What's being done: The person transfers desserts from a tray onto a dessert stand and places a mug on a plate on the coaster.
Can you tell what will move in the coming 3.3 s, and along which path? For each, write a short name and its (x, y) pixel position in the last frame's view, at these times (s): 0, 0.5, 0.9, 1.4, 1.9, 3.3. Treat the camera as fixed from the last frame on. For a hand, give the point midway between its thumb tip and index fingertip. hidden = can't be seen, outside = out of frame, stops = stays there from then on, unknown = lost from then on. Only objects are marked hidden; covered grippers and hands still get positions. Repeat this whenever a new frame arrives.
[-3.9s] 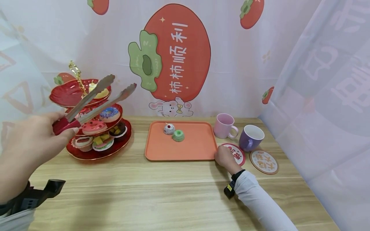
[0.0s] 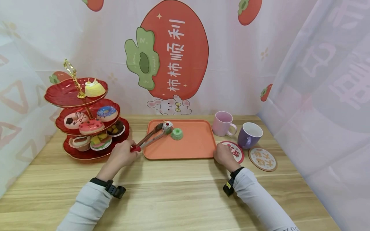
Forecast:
metal tongs with red handle: (150, 138) (146, 138) (141, 137) (133, 137) (125, 138) (84, 133)
white cake with cherry: (168, 126) (166, 125) (163, 123) (160, 120) (156, 119) (127, 105)
left hand: (133, 152) (129, 151) (122, 152) (114, 154) (103, 154) (56, 151)

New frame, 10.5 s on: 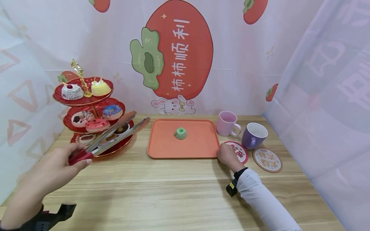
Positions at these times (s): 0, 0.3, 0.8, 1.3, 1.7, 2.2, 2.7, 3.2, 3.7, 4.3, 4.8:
metal tongs with red handle: (109, 140) (119, 138) (138, 141) (151, 146) (157, 145) (160, 145) (161, 144) (160, 144) (157, 143) (134, 137) (107, 134)
green ring cake: (181, 133) (181, 133) (181, 133) (181, 133) (181, 133) (181, 133) (181, 132) (181, 132) (179, 131) (161, 118) (141, 107)
left hand: (85, 156) (100, 155) (117, 156) (132, 160) (137, 160) (142, 157) (144, 156) (142, 157) (139, 157) (114, 154) (87, 153)

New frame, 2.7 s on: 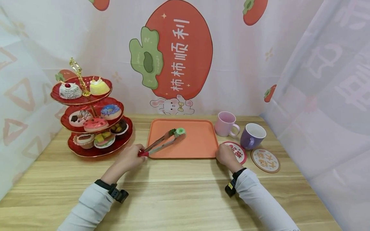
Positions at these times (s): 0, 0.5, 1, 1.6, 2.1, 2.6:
metal tongs with red handle: (160, 144) (159, 144) (156, 143) (133, 137) (106, 133) (95, 132)
green ring cake: (180, 132) (180, 132) (178, 131) (161, 118) (140, 107) (132, 105)
left hand: (143, 156) (141, 157) (138, 157) (113, 154) (85, 153) (71, 154)

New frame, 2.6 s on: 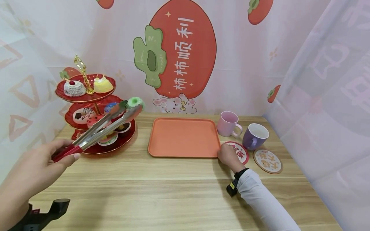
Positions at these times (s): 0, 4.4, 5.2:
metal tongs with red handle: (98, 130) (59, 118) (87, 119)
green ring cake: (135, 103) (87, 94) (87, 94)
left hand: (75, 151) (26, 140) (62, 141)

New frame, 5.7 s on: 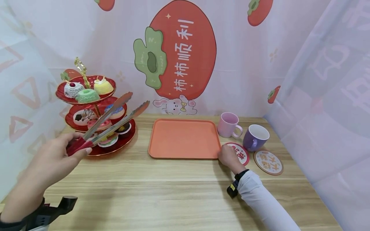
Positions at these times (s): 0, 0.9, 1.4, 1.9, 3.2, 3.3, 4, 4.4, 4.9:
metal tongs with red handle: (106, 126) (132, 132) (149, 134) (160, 137) (171, 138) (171, 138) (172, 138) (171, 138) (168, 140)
left hand: (84, 145) (111, 149) (130, 150) (142, 149) (155, 149) (155, 149) (155, 149) (155, 146) (155, 153)
right hand: (219, 154) (219, 155) (219, 154) (219, 154) (219, 154) (219, 154) (219, 154) (219, 155) (229, 157)

